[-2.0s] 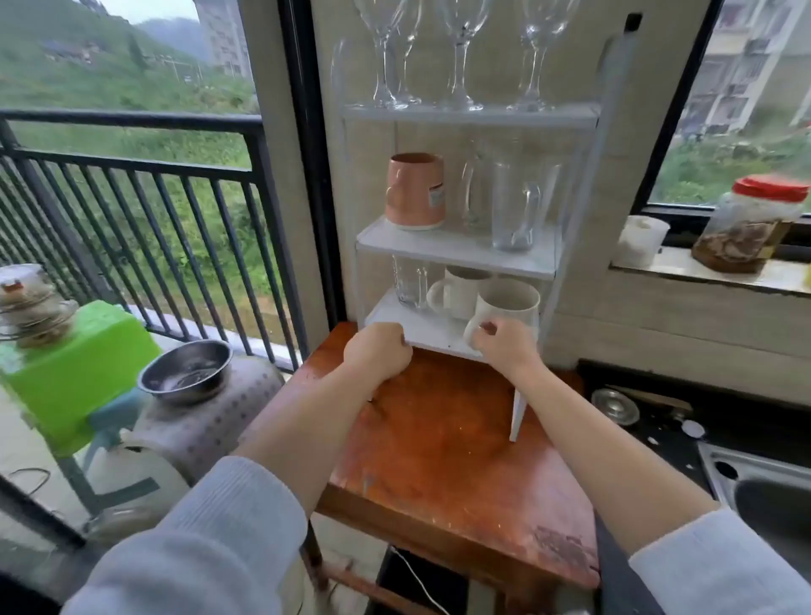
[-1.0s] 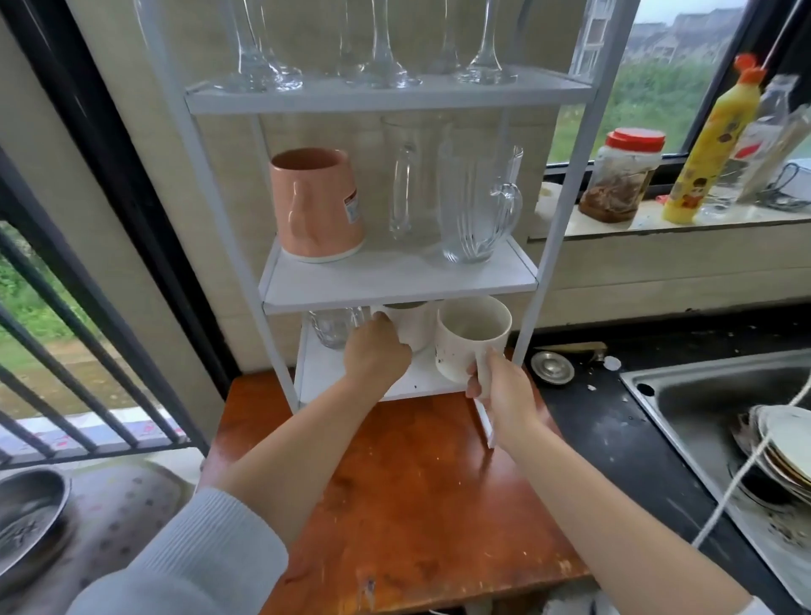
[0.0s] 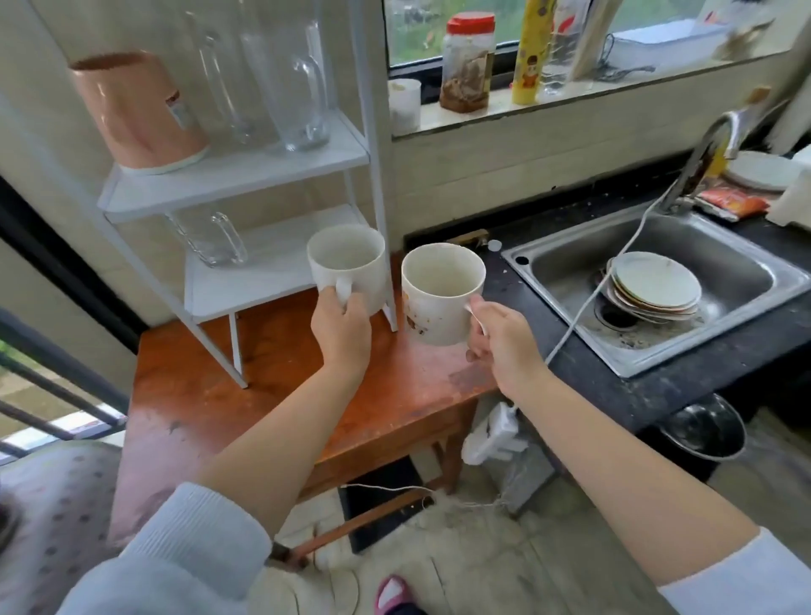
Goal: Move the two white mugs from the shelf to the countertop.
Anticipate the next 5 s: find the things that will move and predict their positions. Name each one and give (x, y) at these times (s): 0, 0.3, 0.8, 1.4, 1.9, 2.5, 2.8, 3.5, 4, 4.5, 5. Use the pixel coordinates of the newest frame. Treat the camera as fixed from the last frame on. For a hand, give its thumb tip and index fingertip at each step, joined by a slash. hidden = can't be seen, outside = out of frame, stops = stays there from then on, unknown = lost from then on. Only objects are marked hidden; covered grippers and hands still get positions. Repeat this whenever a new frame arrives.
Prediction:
plain white mug: (348, 268) (632, 360) outside hidden hidden hidden outside hidden hidden hidden hidden
white mug with cartoon print: (442, 293) outside outside hidden hidden hidden hidden hidden hidden hidden hidden
left hand: (348, 295)/(355, 306) (556, 350)/(565, 374) outside outside unknown
right hand: (468, 298)/(485, 333) (734, 392)/(771, 445) outside unknown

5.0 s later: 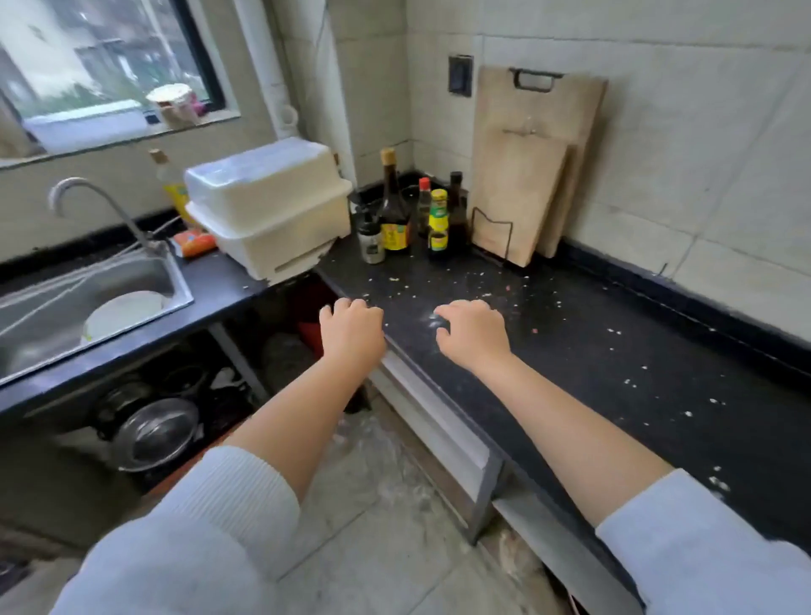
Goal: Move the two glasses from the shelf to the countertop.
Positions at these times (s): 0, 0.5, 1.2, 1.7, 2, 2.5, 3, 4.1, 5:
small dimpled glass mug: hidden hidden outside outside outside outside outside outside (26, 372)
left hand: (370, 327)/(376, 317) outside outside outside outside outside outside outside (152, 371)/(109, 359)
right hand: (442, 325)/(435, 313) outside outside outside outside outside outside outside (109, 574)/(11, 614)

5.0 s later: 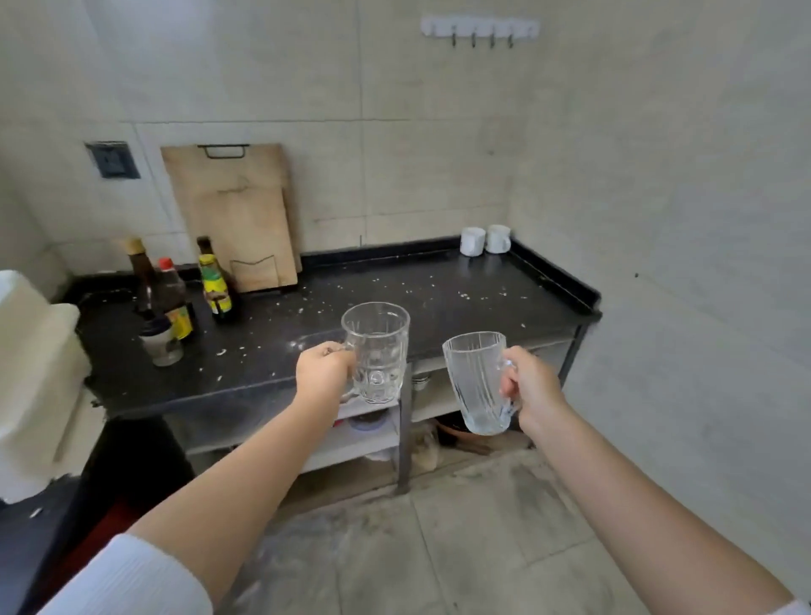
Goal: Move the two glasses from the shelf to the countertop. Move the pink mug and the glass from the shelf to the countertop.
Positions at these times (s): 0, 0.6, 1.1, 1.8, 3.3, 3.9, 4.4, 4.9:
small dimpled glass mug: (376, 351) (501, 256) (496, 224) (499, 220) (513, 221) hidden hidden hidden
ribbed glass mug: (479, 382) (554, 261) (535, 238) (520, 231) (533, 220) hidden hidden hidden
left hand: (344, 376)/(338, 369) (476, 277)/(480, 269) (489, 237)/(488, 238) (489, 245)/(486, 247) (421, 241)/(416, 243) (367, 419)/(343, 433) unknown
right hand: (501, 360)/(516, 377) (560, 260)/(561, 258) (538, 245)/(537, 242) (524, 246)/(522, 248) (455, 226)/(446, 225) (379, 337)/(351, 340) outside unknown

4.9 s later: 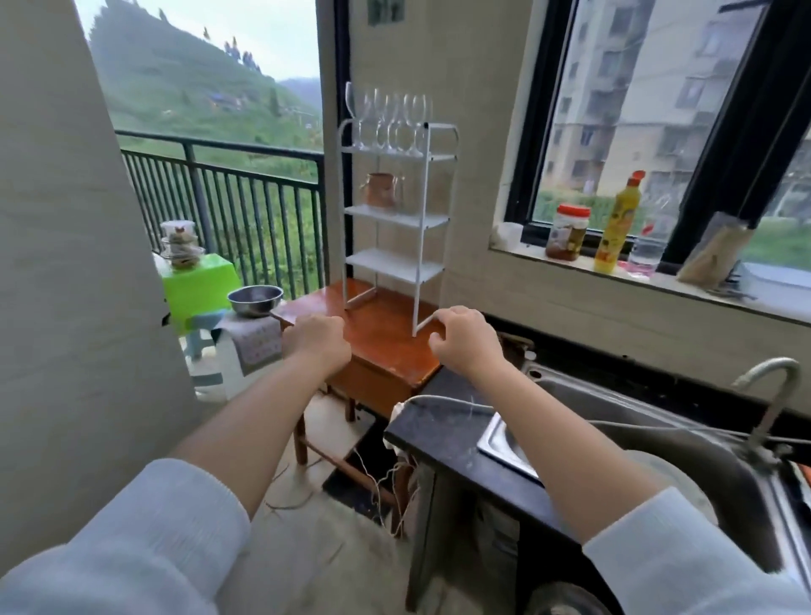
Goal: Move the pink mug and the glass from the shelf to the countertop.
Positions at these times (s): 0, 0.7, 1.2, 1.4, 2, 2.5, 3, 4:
pink mug: (380, 190) (380, 190) (380, 190) (376, 204) (381, 200) (377, 209) (409, 248) outside
tall clear glass mug: (407, 193) (407, 193) (407, 193) (402, 199) (398, 194) (397, 205) (413, 251) hidden
left hand: (336, 337)/(333, 330) (309, 231)/(308, 235) (348, 200)/(350, 197) (349, 204)/(351, 204) (365, 183)/(362, 184) (347, 187)/(347, 190) (365, 214)/(371, 217) outside
right hand: (436, 333)/(434, 314) (366, 214)/(372, 210) (385, 192)/(385, 192) (386, 194)/(378, 197) (397, 183)/(389, 189) (395, 184)/(388, 188) (411, 220)/(398, 227) unknown

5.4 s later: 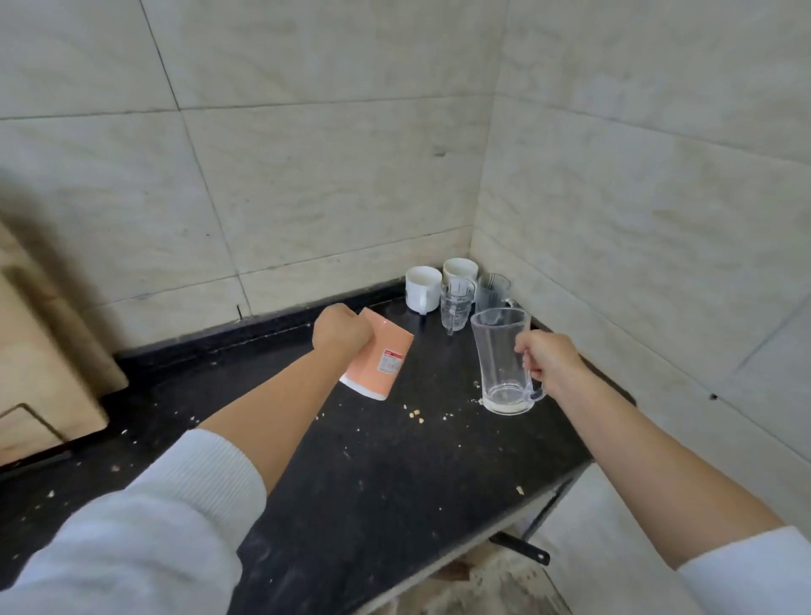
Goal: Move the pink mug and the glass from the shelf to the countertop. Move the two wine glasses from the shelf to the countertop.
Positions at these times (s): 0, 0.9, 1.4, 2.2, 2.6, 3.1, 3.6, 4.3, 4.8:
pink mug: (378, 354) (449, 338) (466, 327) stops
tall clear glass mug: (503, 360) (509, 311) (508, 319) stops
left hand: (353, 324)/(363, 333) (437, 334)/(436, 334) (473, 343)/(469, 336) (469, 350)/(467, 355) (384, 381)/(378, 373) unknown
right hand: (518, 354)/(522, 352) (512, 319)/(516, 328) (509, 318)/(515, 335) (522, 313)/(528, 308) (465, 342)/(457, 334) outside unknown

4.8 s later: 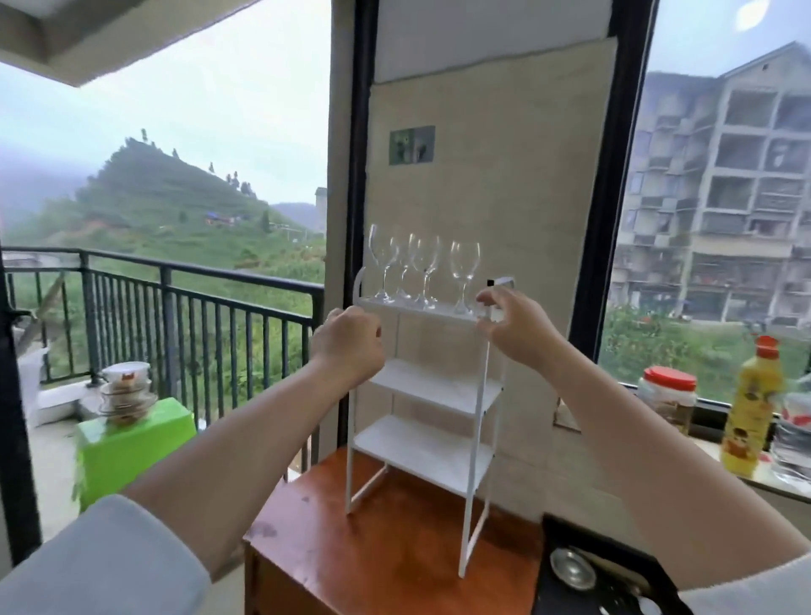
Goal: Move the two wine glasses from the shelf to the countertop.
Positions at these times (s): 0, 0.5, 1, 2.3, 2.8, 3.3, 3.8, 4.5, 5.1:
clear wine glass: (426, 268) (426, 268) (425, 267) (566, 377) hidden hidden hidden hidden hidden
clear wine glass: (464, 273) (464, 273) (465, 272) (688, 434) hidden hidden hidden hidden hidden
left hand: (370, 331)/(373, 334) (398, 292)/(399, 291) (431, 275)/(416, 271) (523, 322)/(611, 353) unknown
right hand: (476, 319)/(475, 299) (438, 289)/(442, 296) (451, 281)/(466, 274) (598, 389)/(701, 386) unknown

